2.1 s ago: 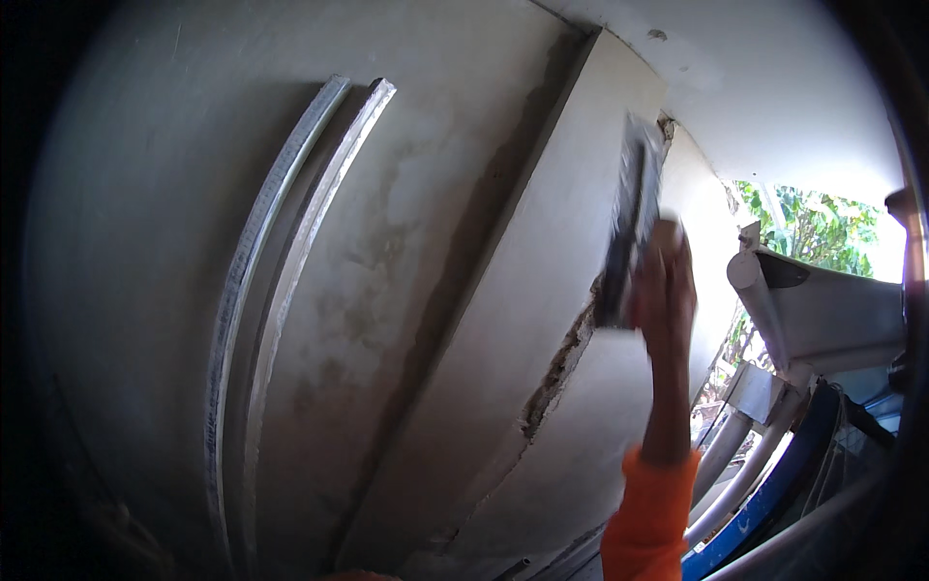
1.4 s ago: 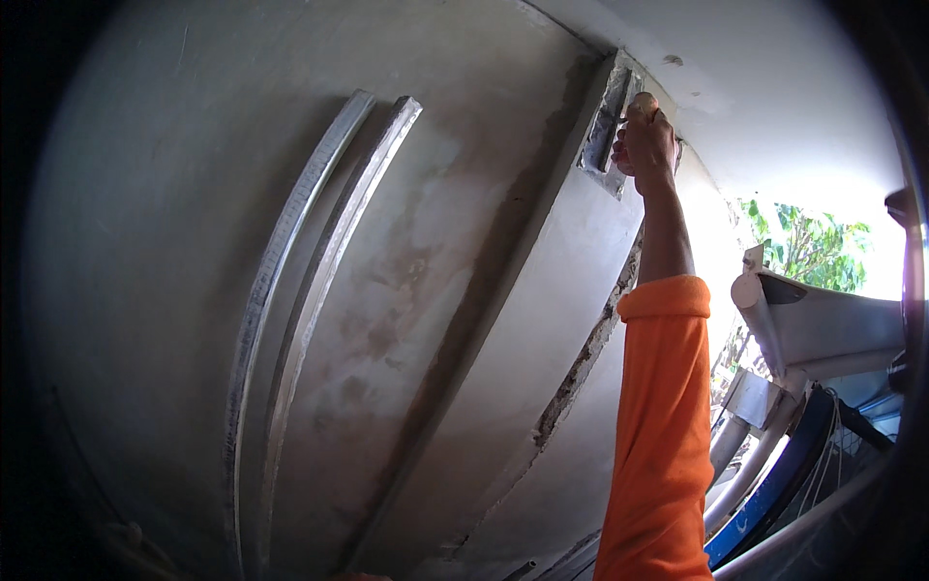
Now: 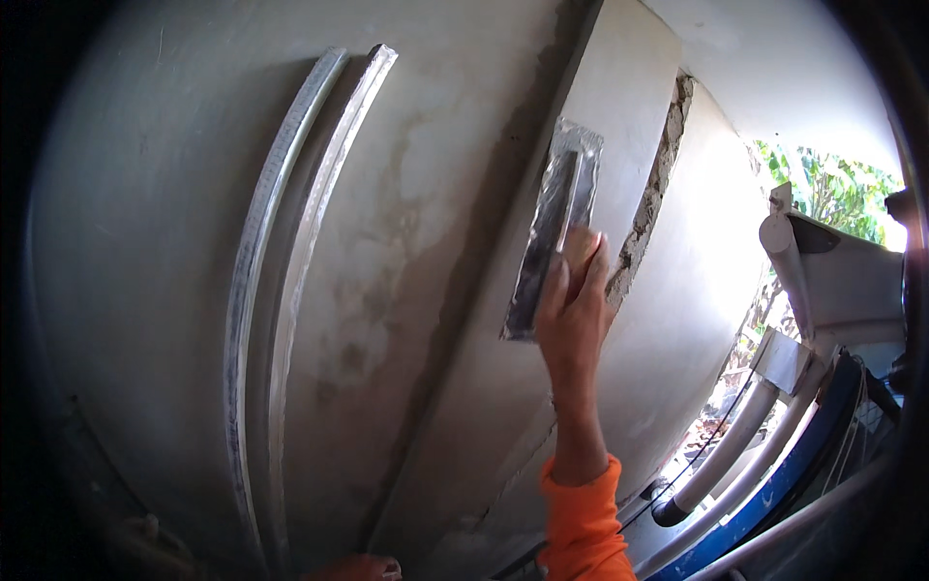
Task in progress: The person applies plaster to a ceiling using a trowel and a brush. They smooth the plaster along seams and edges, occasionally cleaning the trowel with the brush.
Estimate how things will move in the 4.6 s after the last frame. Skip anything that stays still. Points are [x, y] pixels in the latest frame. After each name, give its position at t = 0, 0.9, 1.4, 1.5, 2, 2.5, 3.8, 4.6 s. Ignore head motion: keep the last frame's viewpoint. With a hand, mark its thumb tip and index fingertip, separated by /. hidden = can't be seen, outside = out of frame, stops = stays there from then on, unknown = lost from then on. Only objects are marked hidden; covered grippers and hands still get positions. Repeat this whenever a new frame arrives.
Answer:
steel plastering trowel with orange handle: [556, 232] [543, 250] [464, 434] [456, 462] [493, 365] [466, 420] [421, 508] [395, 568]
small red-handled brush: hidden [376, 567] [299, 576] [290, 577] [302, 575] outside outside outside
left hand: [399, 573]/[395, 570] [387, 572]/[383, 567] outside/[309, 572] outside/[300, 574] [318, 580]/[311, 574] outside outside outside
right hand: [563, 265]/[606, 234] [554, 278]/[599, 248] [452, 484]/[484, 460] [450, 509]/[480, 485] [485, 416]/[527, 384] [463, 465]/[483, 440] [417, 550]/[426, 534] outside/[399, 575]

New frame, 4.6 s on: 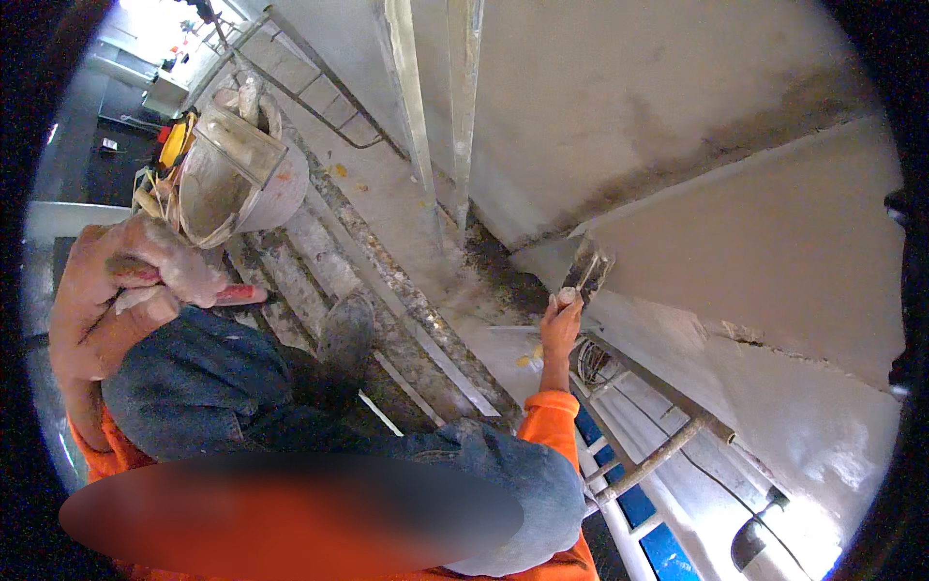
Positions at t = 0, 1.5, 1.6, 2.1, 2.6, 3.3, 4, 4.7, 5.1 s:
steel plastering trowel with orange handle: [584, 276] [670, 481] [651, 483] hidden hidden hidden hidden hidden hidden
small red-handled brush: [206, 288] [401, 348] [415, 360] [518, 248] outside [253, 21] [258, 29] [307, 51] [337, 73]
left hand: [167, 307]/[154, 272] [410, 418]/[441, 372] [432, 425]/[467, 384] [526, 303]/[558, 265] outside outside/[289, 2] [268, 3]/[283, 15] [322, 34]/[327, 54] [337, 99]/[395, 97]
right hand: [553, 295]/[578, 289] [627, 492]/[658, 496] [613, 504]/[628, 499] unknown

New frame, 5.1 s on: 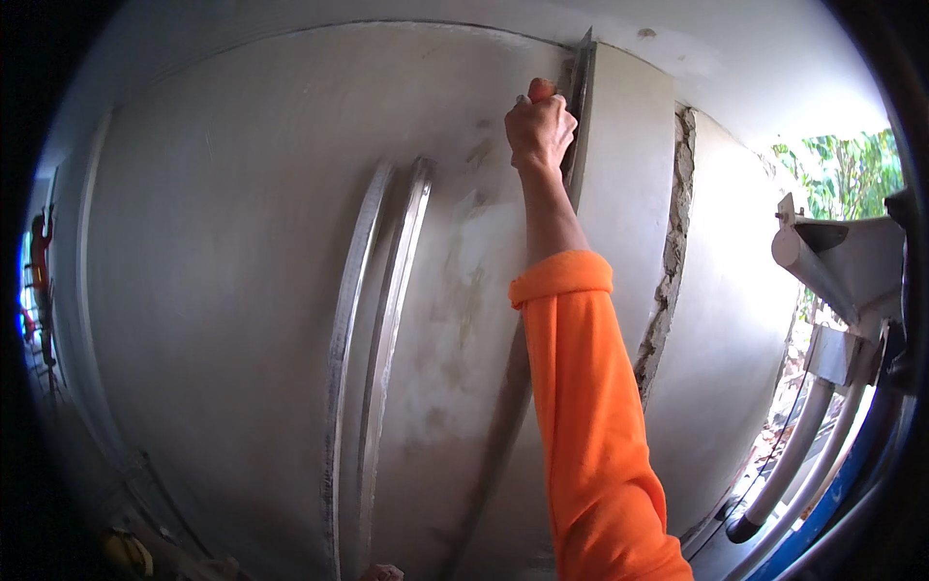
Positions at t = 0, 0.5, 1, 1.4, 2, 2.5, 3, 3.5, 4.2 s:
steel plastering trowel with orange handle: [572, 105] [569, 108] [572, 105] [575, 107] [575, 108] [571, 116] [565, 146] [558, 189] [547, 248]
small red-handled brush: [385, 572] hidden hidden hidden hidden hidden hidden outside outside
left hand: [397, 576]/[398, 573] [355, 572]/[354, 566] [346, 570]/[340, 563] [341, 570]/[335, 562] [343, 568]/[334, 557] [347, 577]/[341, 565] outside/[335, 569] outside/[343, 577] outside
right hand: [530, 110]/[533, 102] [528, 97]/[537, 91] [536, 96]/[544, 89] [541, 100]/[547, 91] [546, 108]/[548, 95] [537, 110]/[544, 104] [534, 142]/[542, 139] [523, 175]/[540, 178] [512, 239]/[534, 237]

